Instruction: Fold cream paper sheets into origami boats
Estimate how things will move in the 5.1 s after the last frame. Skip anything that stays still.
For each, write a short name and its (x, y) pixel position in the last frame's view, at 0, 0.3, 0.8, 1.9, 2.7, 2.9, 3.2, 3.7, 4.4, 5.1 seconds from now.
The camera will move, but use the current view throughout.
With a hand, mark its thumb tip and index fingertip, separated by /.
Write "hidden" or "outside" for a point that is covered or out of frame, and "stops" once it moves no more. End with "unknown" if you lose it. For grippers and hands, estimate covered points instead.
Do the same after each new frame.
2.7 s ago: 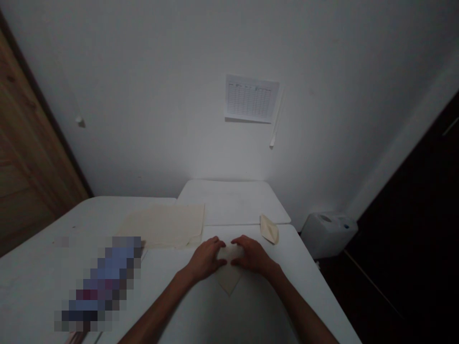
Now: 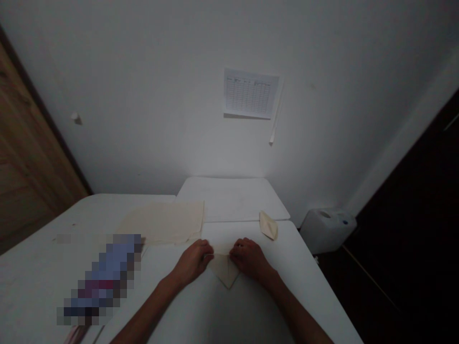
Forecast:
left hand: (211, 255)/(212, 260) (207, 260)/(216, 260) (221, 269)/(225, 263) (203, 271)/(203, 267) (223, 280)/(231, 266) (223, 275)/(232, 268) (222, 276)/(231, 266) (210, 276)/(213, 262) (204, 274)/(206, 263) (219, 281)/(227, 261)
right hand: (233, 257)/(232, 258) (232, 258)/(229, 259) (235, 261)/(229, 259) (236, 266)/(230, 260) (237, 263)/(232, 261) (235, 261)/(233, 263) (235, 263)/(226, 256) (241, 265)/(236, 257) (255, 261)/(252, 256) (236, 275)/(225, 264)

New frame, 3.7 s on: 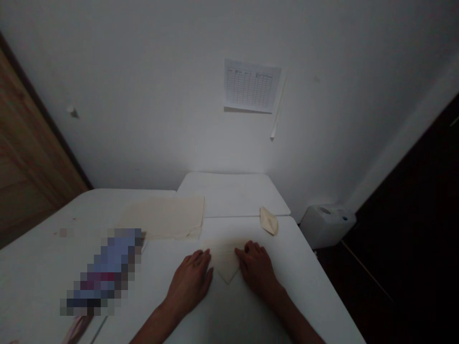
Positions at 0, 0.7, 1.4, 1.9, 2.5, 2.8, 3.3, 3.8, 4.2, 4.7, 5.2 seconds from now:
partly folded cream paper sheet: (227, 258) (227, 258) (225, 258) (227, 258) (227, 255) (226, 256) (226, 260) (227, 262) (228, 245) (229, 240) (228, 253)
left hand: (210, 269)/(213, 256) (204, 268)/(207, 257) (219, 275)/(227, 255) (209, 280)/(210, 257) (216, 247)/(218, 237) (221, 255)/(222, 238) (221, 256)/(218, 252) (218, 255)/(220, 252) (221, 237)/(222, 238) (220, 247)/(224, 247) (217, 265)/(222, 266)
right hand: (241, 259)/(235, 251) (255, 256)/(252, 251) (236, 269)/(225, 258) (250, 265)/(242, 252) (242, 246)/(240, 236) (232, 254)/(231, 236) (233, 254)/(232, 247) (234, 254)/(233, 248) (235, 236)/(235, 237) (237, 245)/(236, 246) (238, 262)/(234, 264)

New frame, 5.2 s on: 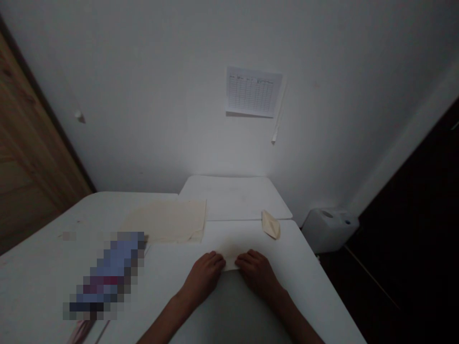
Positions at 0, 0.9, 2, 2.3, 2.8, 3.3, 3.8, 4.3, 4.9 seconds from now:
partly folded cream paper sheet: (230, 257) (231, 263) (237, 264) (233, 261) stops
left hand: (219, 269)/(224, 270) (219, 285)/(230, 264) (216, 284)/(228, 266) (211, 278)/(222, 271) (215, 273)/(218, 274) (217, 269)/(218, 268) (213, 271)/(213, 274) (213, 265)/(211, 262) (213, 265)/(212, 262)
right hand: (241, 267)/(236, 268) (236, 267)/(235, 266) (255, 285)/(248, 263) (252, 275)/(247, 275) (255, 270)/(251, 269) (253, 266)/(252, 254) (255, 271)/(253, 260) (254, 263)/(254, 249) (253, 265)/(247, 259)

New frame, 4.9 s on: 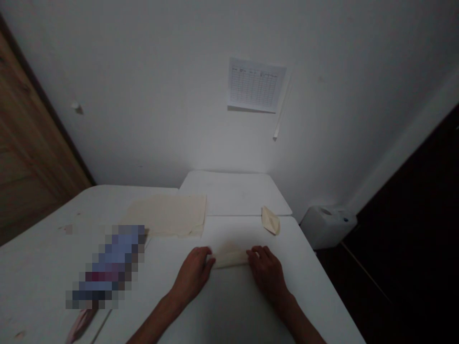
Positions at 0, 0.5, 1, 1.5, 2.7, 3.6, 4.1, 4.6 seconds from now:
left hand: (213, 258)/(212, 255) (212, 259)/(212, 256) (212, 259)/(212, 257) (212, 259)/(211, 258) (217, 275)/(230, 268) (219, 274)/(228, 270) stops
right hand: (252, 259)/(246, 253) (237, 277)/(229, 269) (239, 277)/(232, 268) (238, 280)/(230, 266) (237, 279)/(230, 267) (238, 279)/(231, 268) (237, 278)/(232, 270) (242, 279)/(236, 271)

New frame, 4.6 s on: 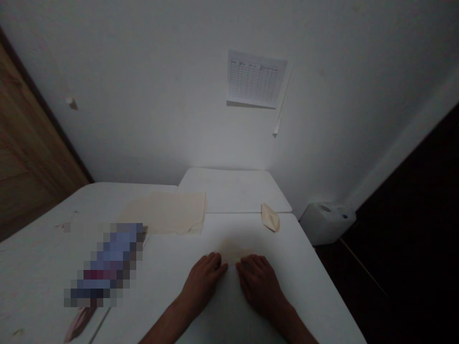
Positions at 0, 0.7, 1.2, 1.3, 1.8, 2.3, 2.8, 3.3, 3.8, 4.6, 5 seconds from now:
left hand: (220, 270)/(227, 268) (218, 269)/(230, 264) (218, 269)/(230, 265) (217, 269)/(230, 265) (222, 261)/(231, 258) (223, 263)/(232, 259) (209, 268)/(220, 260) (194, 268)/(202, 261) (221, 273)/(230, 253) (211, 281)/(216, 254) (207, 279)/(209, 254)
right hand: (242, 275)/(236, 268) (246, 274)/(240, 265) (256, 269)/(252, 264) (258, 268)/(253, 265) (248, 264)/(240, 258) (239, 265)/(234, 263) (240, 268)/(233, 261) (240, 267)/(233, 262) (239, 265)/(232, 258) (246, 271)/(246, 249) (251, 270)/(251, 248)

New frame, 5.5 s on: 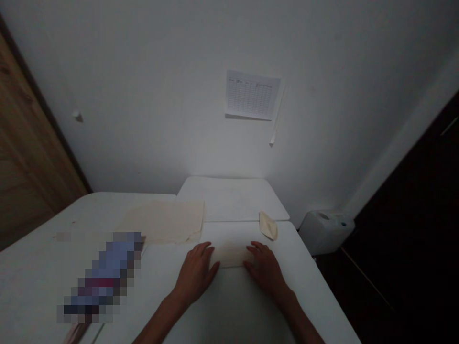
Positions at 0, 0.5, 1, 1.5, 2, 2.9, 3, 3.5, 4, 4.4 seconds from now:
partly folded cream paper sheet: (230, 255) (228, 255) (229, 255) (231, 260) (230, 262) (225, 262) (225, 263) (227, 253) stops
left hand: (215, 264)/(215, 252) (217, 262)/(218, 250) (213, 262)/(216, 254) (213, 266)/(219, 265) (209, 277)/(223, 271) (212, 282)/(220, 279) (213, 281)/(220, 280) (219, 277)/(219, 284) (218, 273)/(217, 278) (216, 275)/(219, 273)
right hand: (248, 263)/(247, 249) (240, 262)/(240, 250) (244, 256)/(247, 255) (251, 260)/(246, 262) (241, 263)/(235, 259) (236, 266)/(229, 258) (234, 266)/(229, 262) (228, 271)/(225, 275) (228, 277)/(224, 278) (226, 277)/(224, 281)

